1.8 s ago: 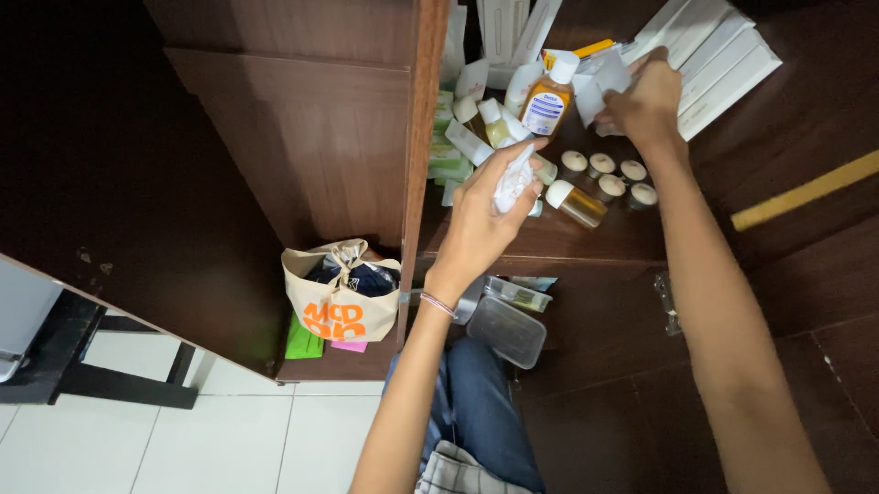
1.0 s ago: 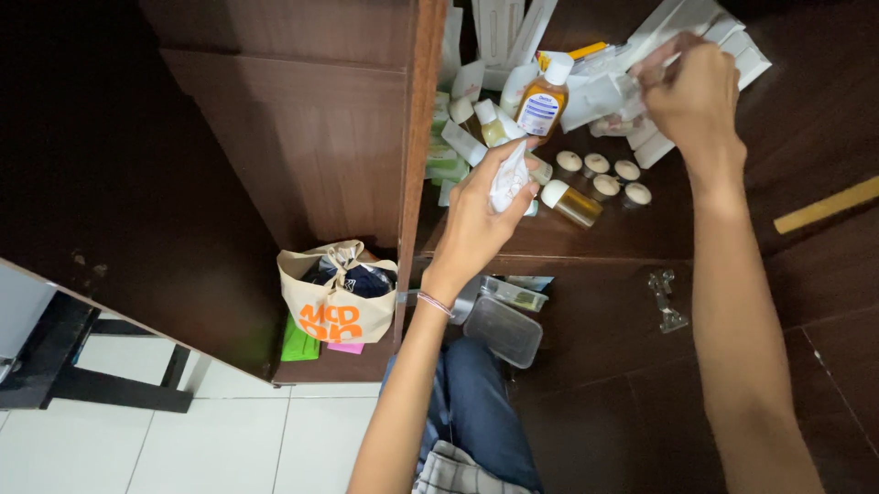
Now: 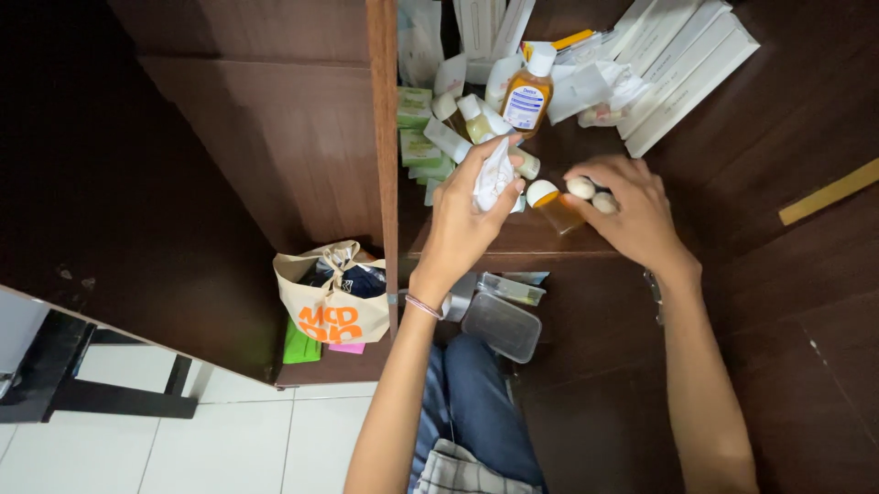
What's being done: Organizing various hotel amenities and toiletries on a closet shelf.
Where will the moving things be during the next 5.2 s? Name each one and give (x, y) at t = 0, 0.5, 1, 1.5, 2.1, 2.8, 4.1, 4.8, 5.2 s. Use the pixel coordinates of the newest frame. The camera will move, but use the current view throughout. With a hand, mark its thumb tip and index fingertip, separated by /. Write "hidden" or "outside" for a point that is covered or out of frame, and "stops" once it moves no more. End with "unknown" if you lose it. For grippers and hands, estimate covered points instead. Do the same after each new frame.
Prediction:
group of small dark bottles with white caps: (599, 195) (641, 193) (633, 195) stops
crinkled white sachet: (493, 176) (496, 176) (496, 174) (530, 175) (598, 139) (623, 134) (608, 143) stops
white sachet with square print: hidden hidden hidden (512, 218) (504, 205) (505, 203) (509, 198) (632, 102) (589, 133)
left hand: (522, 184)/(519, 133) (521, 186)/(519, 139) (526, 193)/(509, 124) (542, 207)/(537, 184) (519, 184)/(526, 176) (520, 181)/(527, 176) (536, 198)/(485, 113) (519, 181)/(514, 161) (519, 183)/(513, 163)
right hand: (567, 203)/(567, 177) (614, 186)/(625, 172) (603, 174)/(620, 135) (566, 163)/(576, 167) (632, 108)/(635, 114) (658, 124)/(661, 104) (543, 169)/(547, 145) (636, 84)/(643, 72) (615, 117)/(596, 112)

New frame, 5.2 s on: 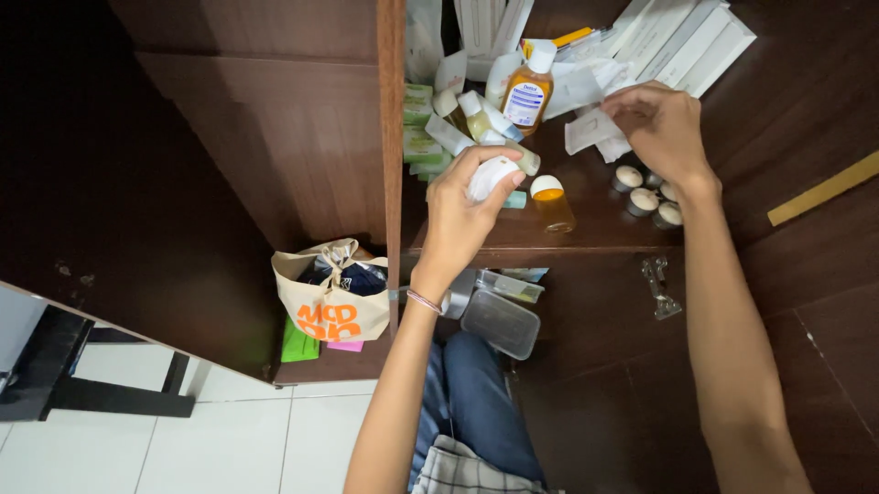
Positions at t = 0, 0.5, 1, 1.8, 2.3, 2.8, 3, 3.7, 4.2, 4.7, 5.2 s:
soft white amenity packet: (492, 178) (493, 179) (495, 175) (605, 92) (591, 89) (568, 87) (563, 87) (569, 83) (606, 87) stops
white tube with pink logo: (500, 77) (500, 77) (500, 77) (500, 77) (500, 77) (500, 77) (500, 77) (500, 77) (497, 74) (495, 68) (526, 110)
left hand: (523, 180)/(516, 159) (526, 180)/(521, 159) (510, 187)/(495, 125) (508, 168)/(501, 136) (511, 167)/(508, 147) (507, 167)/(507, 151) (509, 171)/(508, 151) (510, 170)/(508, 152) (503, 163)/(505, 147) (502, 165)/(504, 149) (529, 181)/(462, 111)
right hand: (619, 112)/(600, 107) (614, 114)/(599, 97) (596, 95)/(592, 77) (638, 95)/(619, 68) (630, 89)/(603, 81) (604, 83)/(560, 70) (559, 99)/(536, 77) (587, 87)/(561, 57) (500, 73)/(509, 39) (506, 44)/(517, 44) (570, 93)/(547, 88)

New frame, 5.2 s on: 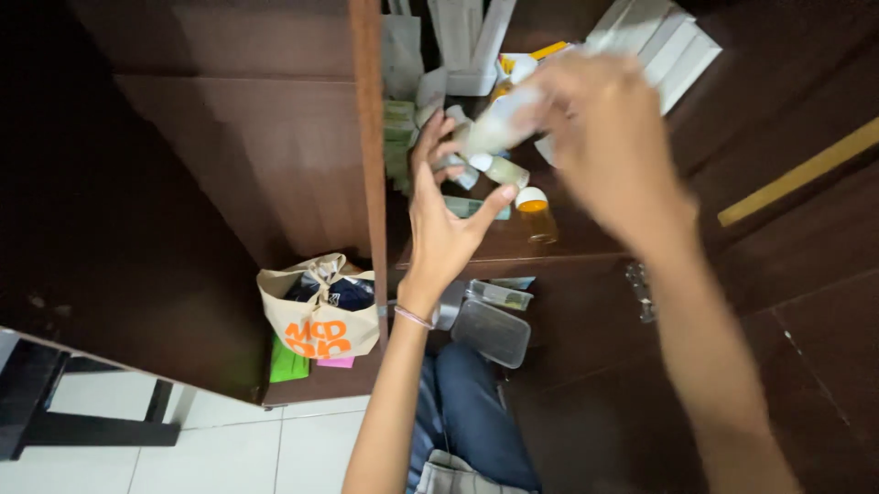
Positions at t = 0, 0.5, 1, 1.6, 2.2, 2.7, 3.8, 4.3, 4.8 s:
group of small dark bottles with white caps: (611, 193) (611, 193) (611, 202) (615, 194) (618, 198) (615, 190) (633, 200) (631, 194) (626, 192)
white tube with pink logo: (500, 123) (486, 194) (491, 196) (491, 198) stops
left hand: (510, 189)/(442, 124) (510, 200)/(490, 185) (513, 201)/(494, 190) (513, 206)/(495, 193) stops
right hand: (544, 103)/(522, 100) (596, 166)/(601, 144) (580, 205)/(592, 180) (617, 183)/(621, 167) (616, 186)/(610, 181) (594, 195)/(585, 175) (632, 214)/(662, 183) (649, 215)/(649, 189) (664, 215)/(626, 181)

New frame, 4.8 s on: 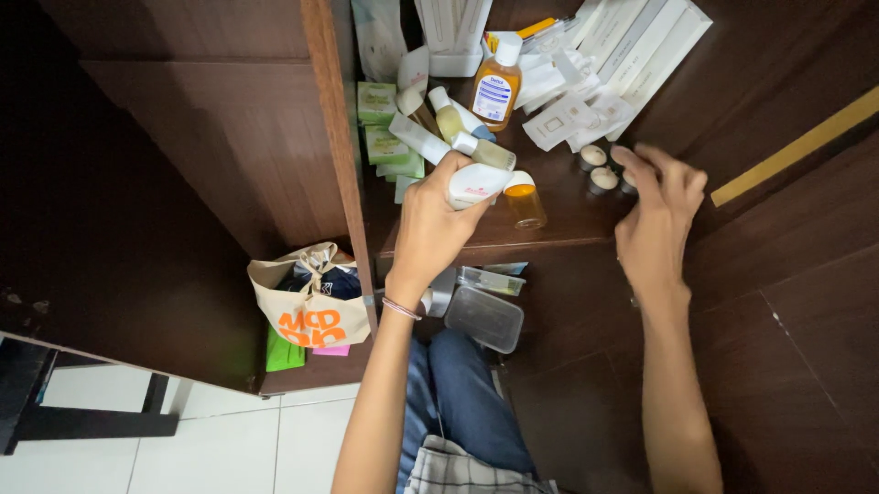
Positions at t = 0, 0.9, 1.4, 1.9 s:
right hand: (652, 194)/(612, 161) (635, 237)/(597, 180) (637, 245)/(613, 181) (627, 207)/(596, 153)

